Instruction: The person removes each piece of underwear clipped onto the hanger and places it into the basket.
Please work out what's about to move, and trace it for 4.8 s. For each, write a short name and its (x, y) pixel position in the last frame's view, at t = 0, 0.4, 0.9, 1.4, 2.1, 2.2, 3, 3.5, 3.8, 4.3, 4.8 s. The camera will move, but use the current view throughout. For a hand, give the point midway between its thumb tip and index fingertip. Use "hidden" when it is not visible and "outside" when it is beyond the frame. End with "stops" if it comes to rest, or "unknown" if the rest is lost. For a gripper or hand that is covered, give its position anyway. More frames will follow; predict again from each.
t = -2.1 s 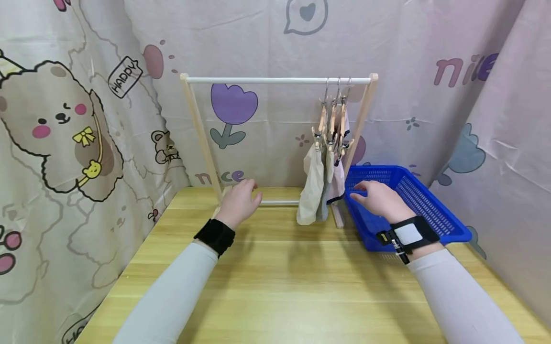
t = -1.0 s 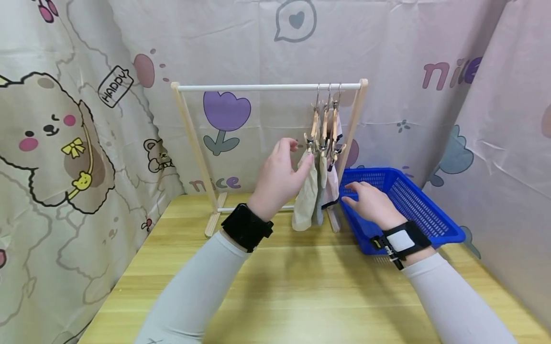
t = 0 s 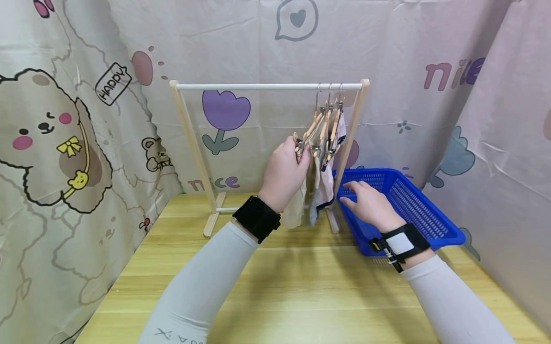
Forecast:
wooden clip hanger: (313, 125) (313, 126) (307, 124) (294, 114) (279, 123) (277, 129) (263, 160) (258, 171) (254, 172) (256, 173) (262, 176)
cream underwear: (298, 199) (298, 192) (295, 184) (288, 168) (280, 175) (278, 179) (267, 207) (261, 219) (257, 219) (257, 220) (259, 226)
left hand: (309, 149) (305, 148) (293, 144) (279, 138) (258, 158) (254, 163) (233, 196) (223, 208) (217, 208) stops
right hand: (349, 193) (348, 193) (348, 192) (346, 190) (350, 189) (351, 189) (357, 193) (366, 189) (361, 189) (302, 198) (302, 173)

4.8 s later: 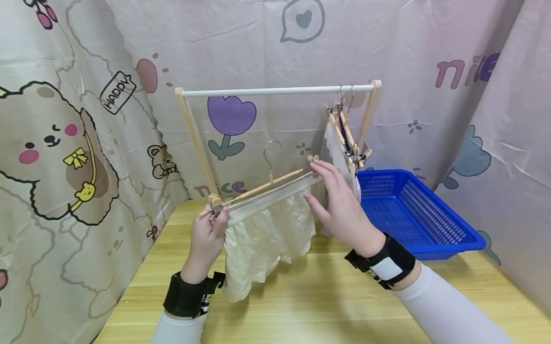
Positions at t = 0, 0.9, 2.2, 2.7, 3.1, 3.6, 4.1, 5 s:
wooden clip hanger: (271, 183) (272, 188) (282, 191) (289, 190) (291, 190) (294, 192) (295, 192) (291, 199)
cream underwear: (269, 234) (274, 234) (288, 235) (292, 236) (294, 236) (297, 237) (299, 238) (309, 240)
left hand: (227, 216) (222, 214) (232, 208) (232, 200) (233, 196) (237, 198) (238, 200) (277, 200)
right hand: (313, 180) (330, 164) (342, 183) (351, 182) (354, 183) stops

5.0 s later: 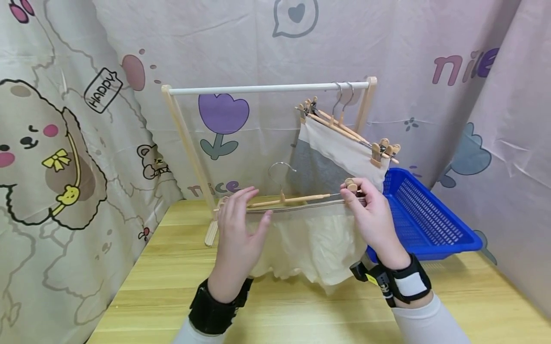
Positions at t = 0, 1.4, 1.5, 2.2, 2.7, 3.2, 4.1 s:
wooden clip hanger: (283, 201) (280, 215) (280, 214) (281, 217) stops
cream underwear: (301, 244) (306, 250) (306, 250) (307, 254) (310, 257) (311, 258) (310, 253)
left hand: (268, 203) (284, 214) (284, 215) (283, 218) stops
right hand: (348, 189) (338, 202) (338, 203) (340, 200) stops

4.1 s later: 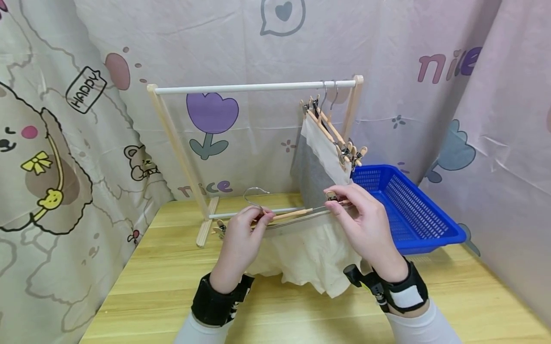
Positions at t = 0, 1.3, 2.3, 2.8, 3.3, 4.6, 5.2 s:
wooden clip hanger: (275, 218) (277, 219) (280, 222) (285, 230) (286, 232) (289, 228) (296, 220)
cream underwear: (300, 251) (295, 275) (293, 275) (287, 278) (286, 278) (278, 271) (273, 266)
left hand: (276, 218) (279, 219) (283, 223) (287, 232) (287, 236) (246, 206) (243, 200)
right hand: (332, 200) (334, 199) (311, 211) (287, 230) (288, 239) (295, 233) (302, 224)

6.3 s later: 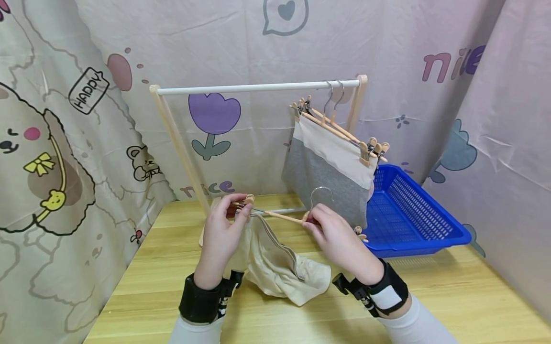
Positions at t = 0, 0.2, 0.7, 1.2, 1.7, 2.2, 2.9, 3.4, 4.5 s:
wooden clip hanger: (303, 222) (303, 222) (304, 224) (304, 225) (307, 226) (309, 226) (313, 225) (315, 225) (316, 218)
cream underwear: (278, 265) (279, 264) (280, 267) (282, 267) (287, 267) (290, 266) (293, 266) (286, 275) (286, 275)
left hand: (251, 203) (252, 204) (256, 206) (259, 208) (261, 208) (264, 209) (267, 211) (269, 210) (264, 207)
right hand: (309, 227) (309, 228) (309, 231) (310, 231) (312, 231) (314, 231) (319, 230) (320, 230) (320, 222)

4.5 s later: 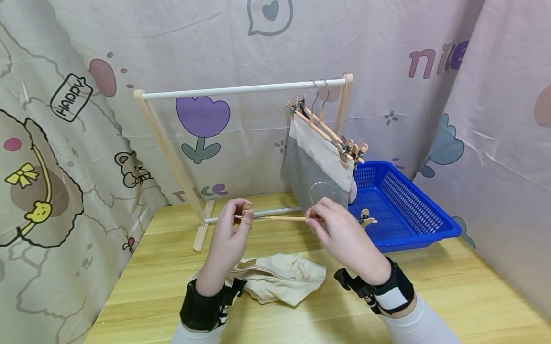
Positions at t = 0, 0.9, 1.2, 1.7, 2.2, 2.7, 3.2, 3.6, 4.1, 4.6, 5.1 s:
wooden clip hanger: (307, 219) (305, 216) (305, 216) (304, 216) (301, 214) (298, 213) (290, 210) (277, 205) (263, 199) (250, 194) (241, 187)
left hand: (255, 209) (252, 209) (251, 209) (252, 212) (245, 212) (242, 210) (230, 206) (214, 204) (198, 203) (184, 201) (176, 200)
right hand: (311, 222) (312, 219) (311, 219) (310, 218) (307, 217) (303, 216) (302, 214) (285, 237) (262, 256) (257, 263) (252, 283)

